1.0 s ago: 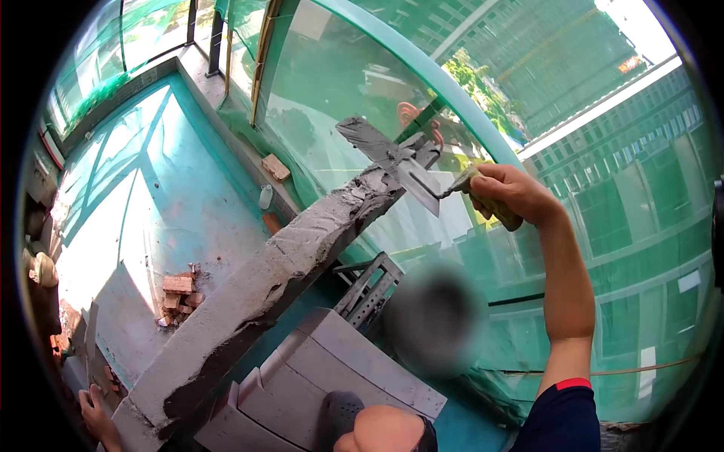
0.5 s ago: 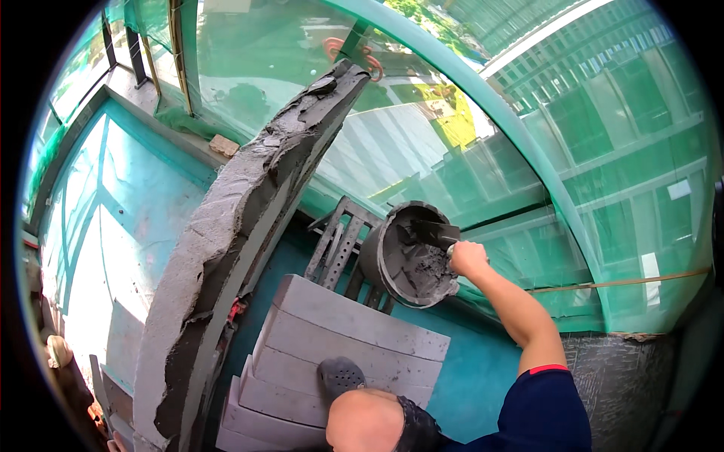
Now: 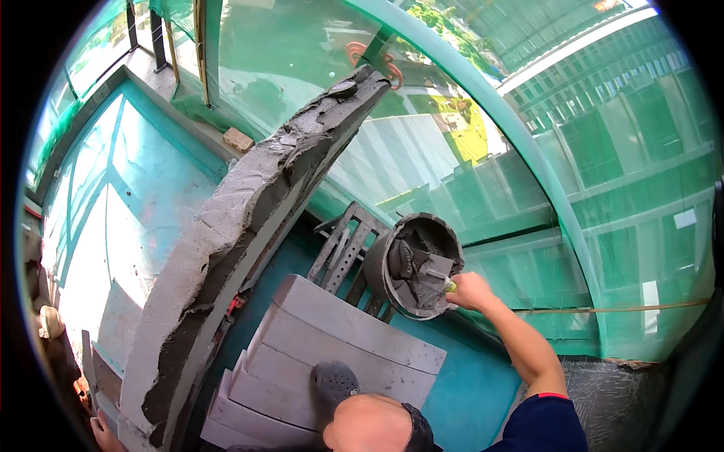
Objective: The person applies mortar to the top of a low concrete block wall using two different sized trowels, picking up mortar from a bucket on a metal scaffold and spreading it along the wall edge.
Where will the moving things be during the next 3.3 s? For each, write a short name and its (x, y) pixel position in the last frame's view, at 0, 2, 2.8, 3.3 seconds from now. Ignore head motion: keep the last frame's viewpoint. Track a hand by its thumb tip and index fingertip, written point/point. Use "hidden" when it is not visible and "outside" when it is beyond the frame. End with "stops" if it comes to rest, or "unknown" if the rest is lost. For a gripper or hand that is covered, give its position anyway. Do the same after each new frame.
wide trowel with yellow-green handle: (433, 280) (283, 131) (279, 134) (258, 155)
right hand: (451, 297)/(458, 289) (338, 136)/(337, 124) (349, 128)/(362, 115) (333, 149)/(303, 129)

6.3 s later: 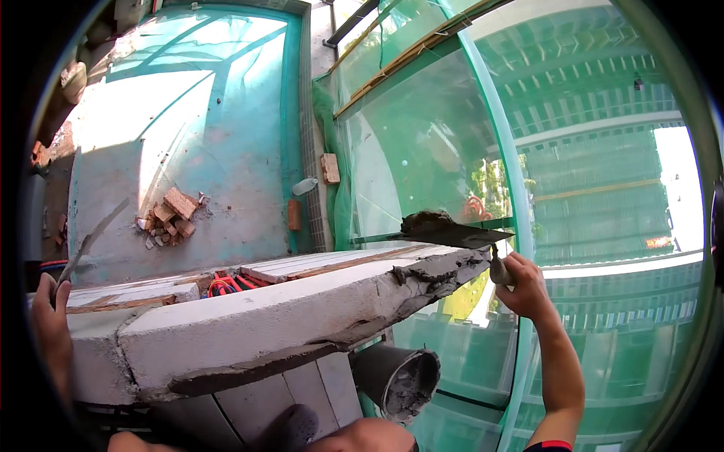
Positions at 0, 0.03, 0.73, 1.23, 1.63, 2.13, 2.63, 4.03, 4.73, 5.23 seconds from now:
wide trowel with yellow-green handle: (466, 237) (462, 239) (441, 266) (434, 279) (457, 246) (400, 271) (496, 355) (424, 410) stops
narrow long-handled metal trowel: (86, 244) (84, 246) (84, 248) (85, 250) (87, 253) (84, 250) (84, 242) (413, 352) (410, 393) (394, 392)
left hand: (58, 282)/(54, 295) (58, 282)/(54, 295) (60, 279)/(53, 297) (60, 283)/(52, 302) (63, 280)/(55, 298) (61, 281)/(52, 298) (62, 272)/(54, 290) (382, 402)/(366, 404) outside/(281, 448) outside
right hand: (502, 282)/(505, 271) (505, 287)/(507, 275) (469, 265)/(486, 269) (477, 277)/(499, 286) (480, 259)/(500, 252) (434, 262)/(459, 271) (517, 364)/(497, 377) (361, 432)/(354, 397) (408, 422)/(399, 430) (402, 415)/(392, 426)

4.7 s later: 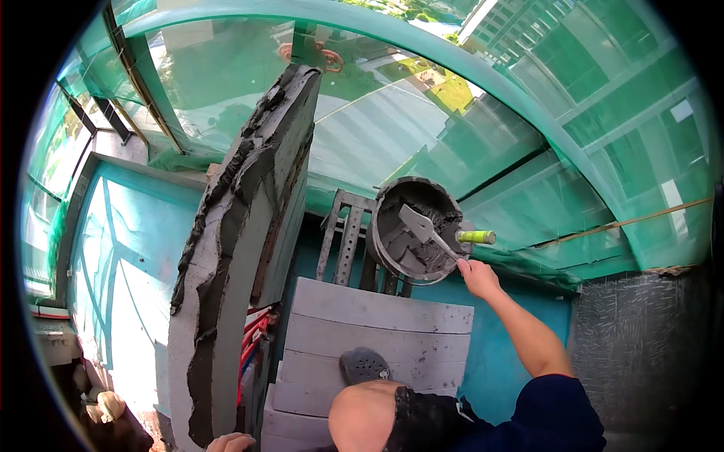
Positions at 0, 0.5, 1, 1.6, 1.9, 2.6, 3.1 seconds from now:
narrow long-handled metal trowel: (432, 235) (421, 249) (394, 205) (177, 313) (180, 283) (198, 292) (166, 307)
left hand: outside/(249, 442) outside outside outside outside outside outside
right hand: (461, 264)/(466, 277) (449, 261)/(458, 277) (439, 231)/(445, 260) (198, 283)/(191, 255) (212, 254)/(208, 240) (227, 261)/(219, 247) (183, 291)/(172, 272)

